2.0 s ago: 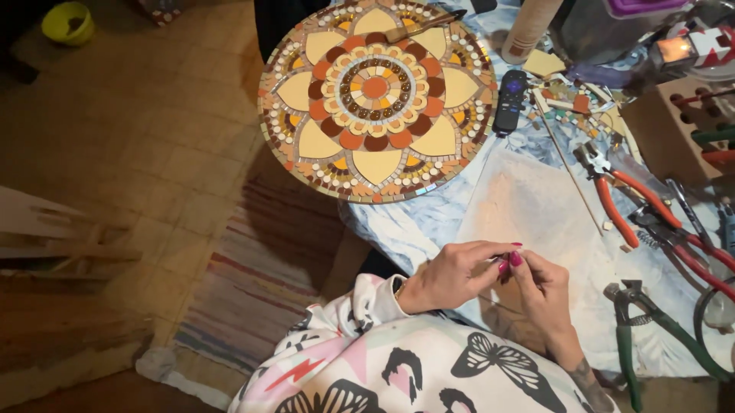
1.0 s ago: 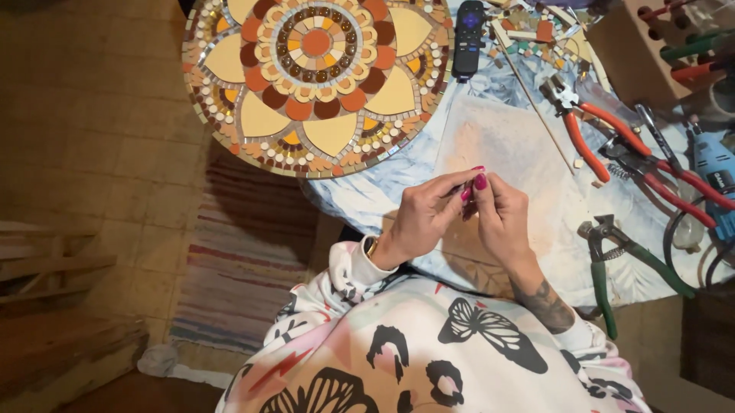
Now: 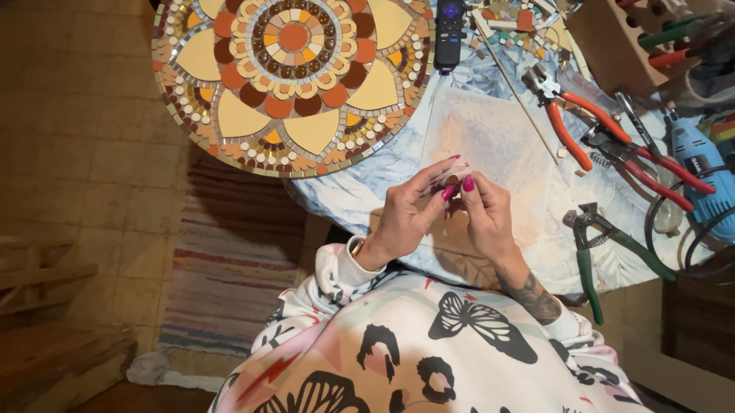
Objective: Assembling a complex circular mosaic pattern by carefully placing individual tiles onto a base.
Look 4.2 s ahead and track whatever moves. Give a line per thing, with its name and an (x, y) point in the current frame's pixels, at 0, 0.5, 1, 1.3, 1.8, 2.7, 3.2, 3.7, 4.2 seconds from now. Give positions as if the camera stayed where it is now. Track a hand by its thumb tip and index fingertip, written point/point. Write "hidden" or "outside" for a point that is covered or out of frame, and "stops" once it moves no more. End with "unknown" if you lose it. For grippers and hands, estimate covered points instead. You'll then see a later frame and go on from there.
small brown mosaic tile: (452, 181) (451, 183) (453, 184) (454, 181) hidden hidden (474, 194) (466, 198) (454, 205)
left hand: (446, 194)/(452, 159) (448, 194)/(448, 155) (447, 195)/(456, 172) (446, 195)/(440, 150) (460, 223)/(458, 182) (459, 225)/(467, 184) (464, 210)/(479, 181) (462, 210)/(477, 175) (459, 214)/(473, 180)
right hand: (466, 182)/(446, 183) (472, 186)/(445, 183) (472, 183)/(446, 189) (463, 183)/(445, 186) (505, 187)/(509, 186) (540, 217)/(538, 210) (482, 191)/(475, 203) (471, 192)/(464, 201) (462, 196)/(455, 209)

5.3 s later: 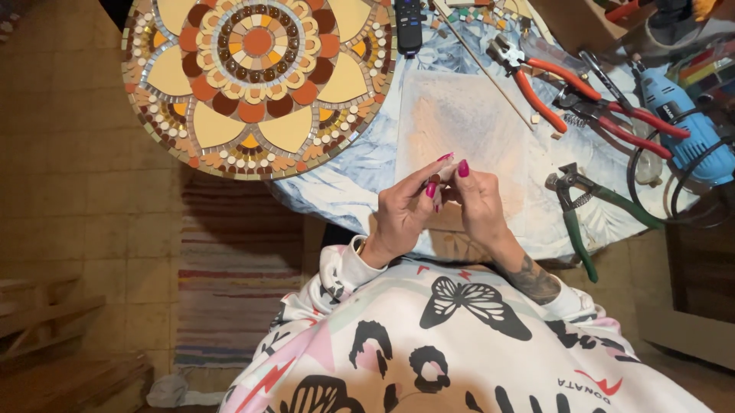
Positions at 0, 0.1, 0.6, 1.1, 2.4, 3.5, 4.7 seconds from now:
small brown mosaic tile: (435, 179) (435, 179) (433, 180) (441, 178) (451, 181) hidden (459, 175)
left hand: (437, 190)/(444, 157) (436, 190)/(443, 158) (435, 190)/(440, 160) (436, 193)/(439, 165) (444, 208)/(438, 168) (445, 225)/(440, 184) (449, 191)/(460, 158)
right hand: (464, 170)/(439, 182) (464, 171)/(437, 183) (445, 180)/(435, 191) (449, 175)/(439, 181) (457, 171)/(454, 179) (450, 123)/(460, 125) (466, 172)/(460, 184)

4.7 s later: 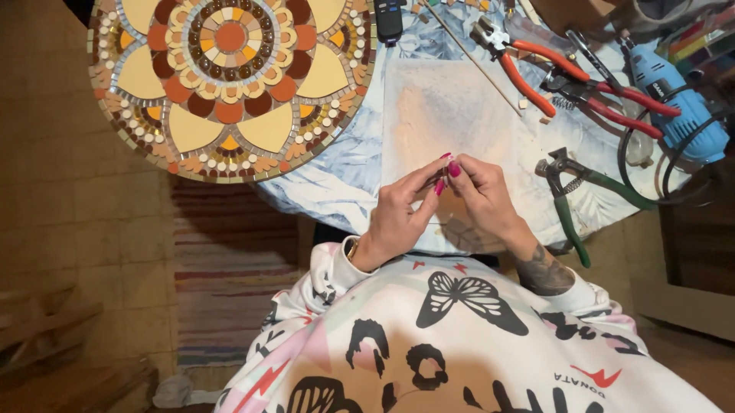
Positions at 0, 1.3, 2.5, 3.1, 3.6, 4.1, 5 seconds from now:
small brown mosaic tile: (444, 172) hidden (441, 172) (405, 156) (376, 144) (378, 140) (353, 128)
left hand: (435, 189)/(445, 156) (443, 209)/(433, 171) (413, 170)/(446, 161) (416, 196)/(426, 161) (362, 173)/(369, 135) (363, 169)/(372, 132) (388, 202)/(396, 176)
right hand: (452, 168)/(446, 180) (499, 182)/(496, 173) (448, 169)/(438, 180) (444, 181)/(438, 173) (402, 137)/(395, 117) (390, 144)/(384, 124) (363, 140)/(354, 128)

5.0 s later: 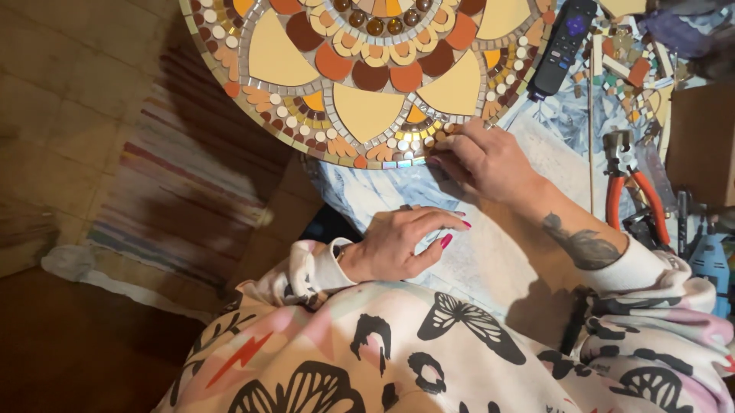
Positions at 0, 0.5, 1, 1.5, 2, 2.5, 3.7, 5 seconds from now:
small brown mosaic tile: (438, 145) (434, 145) (438, 148) (435, 150) (446, 148) (437, 150) (437, 153) (489, 209)
right hand: (440, 161)/(440, 146) (431, 159)/(432, 145) (444, 163)/(448, 147) (441, 162)/(442, 143) (462, 158)/(460, 141) (448, 161)/(440, 144) (448, 164)/(452, 151) (497, 219)/(500, 207)

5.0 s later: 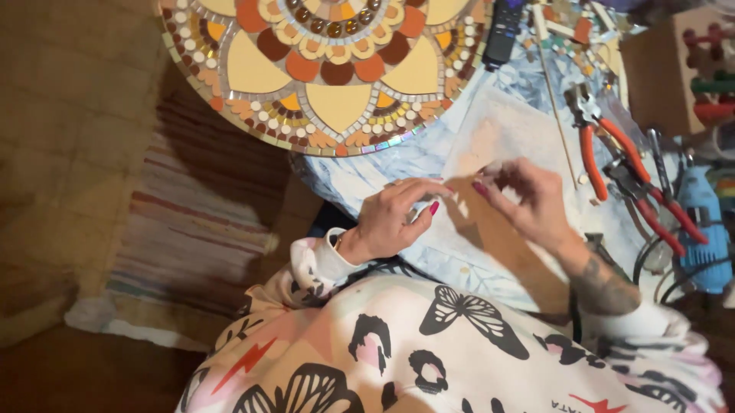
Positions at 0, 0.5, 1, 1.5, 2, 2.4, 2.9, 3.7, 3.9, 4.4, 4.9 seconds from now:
small brown mosaic tile: (477, 178) (463, 214) (462, 218) hidden hidden hidden hidden hidden hidden hidden hidden
left hand: (429, 213)/(446, 192) (458, 227)/(472, 197) (451, 226)/(466, 207) (453, 265)/(470, 227) (446, 262)/(462, 227) (446, 261)/(460, 224) (443, 268)/(462, 227) (440, 278)/(462, 226) stops
right hand: (485, 186)/(487, 175) (475, 216)/(489, 211) (473, 219)/(461, 221) (495, 234)/(505, 239) (495, 234)/(505, 237) (491, 226)/(498, 230) (494, 220)/(495, 220) (505, 243)/(507, 243) (476, 170)/(481, 171) (497, 239)/(501, 240) (489, 214)/(495, 213)

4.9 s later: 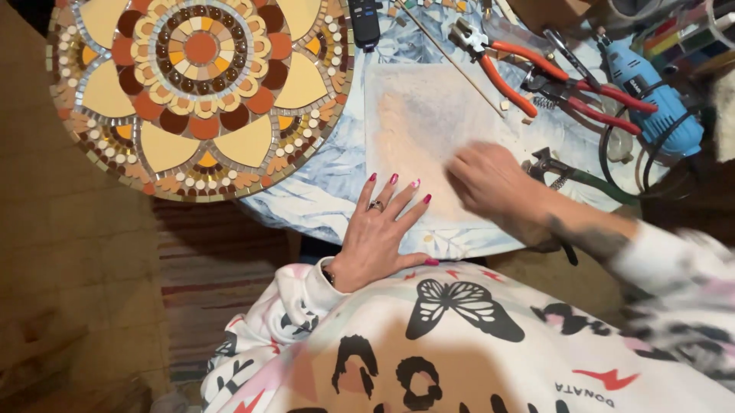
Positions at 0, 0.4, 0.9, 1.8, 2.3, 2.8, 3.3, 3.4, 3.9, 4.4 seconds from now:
small brown mosaic tile: hidden hidden hidden (458, 195) (447, 195) (445, 195) (441, 198) (443, 196) hidden hidden
left hand: (428, 262)/(425, 202) (430, 267)/(427, 204) (427, 263)/(423, 200) (435, 213)/(440, 177) (433, 207)/(446, 179) (436, 209)/(443, 184) (436, 209)/(440, 189) (434, 212)/(437, 184) (435, 247)/(429, 204) (430, 250)/(427, 204)
right hand: (454, 180)/(459, 177) (402, 129)/(408, 127) (459, 187)/(461, 185) (464, 193)/(464, 201) (449, 189)/(445, 194) (447, 190)/(447, 199) (447, 198)/(442, 209) (449, 197)/(445, 209) (466, 198)/(471, 197) (432, 168)/(436, 167)

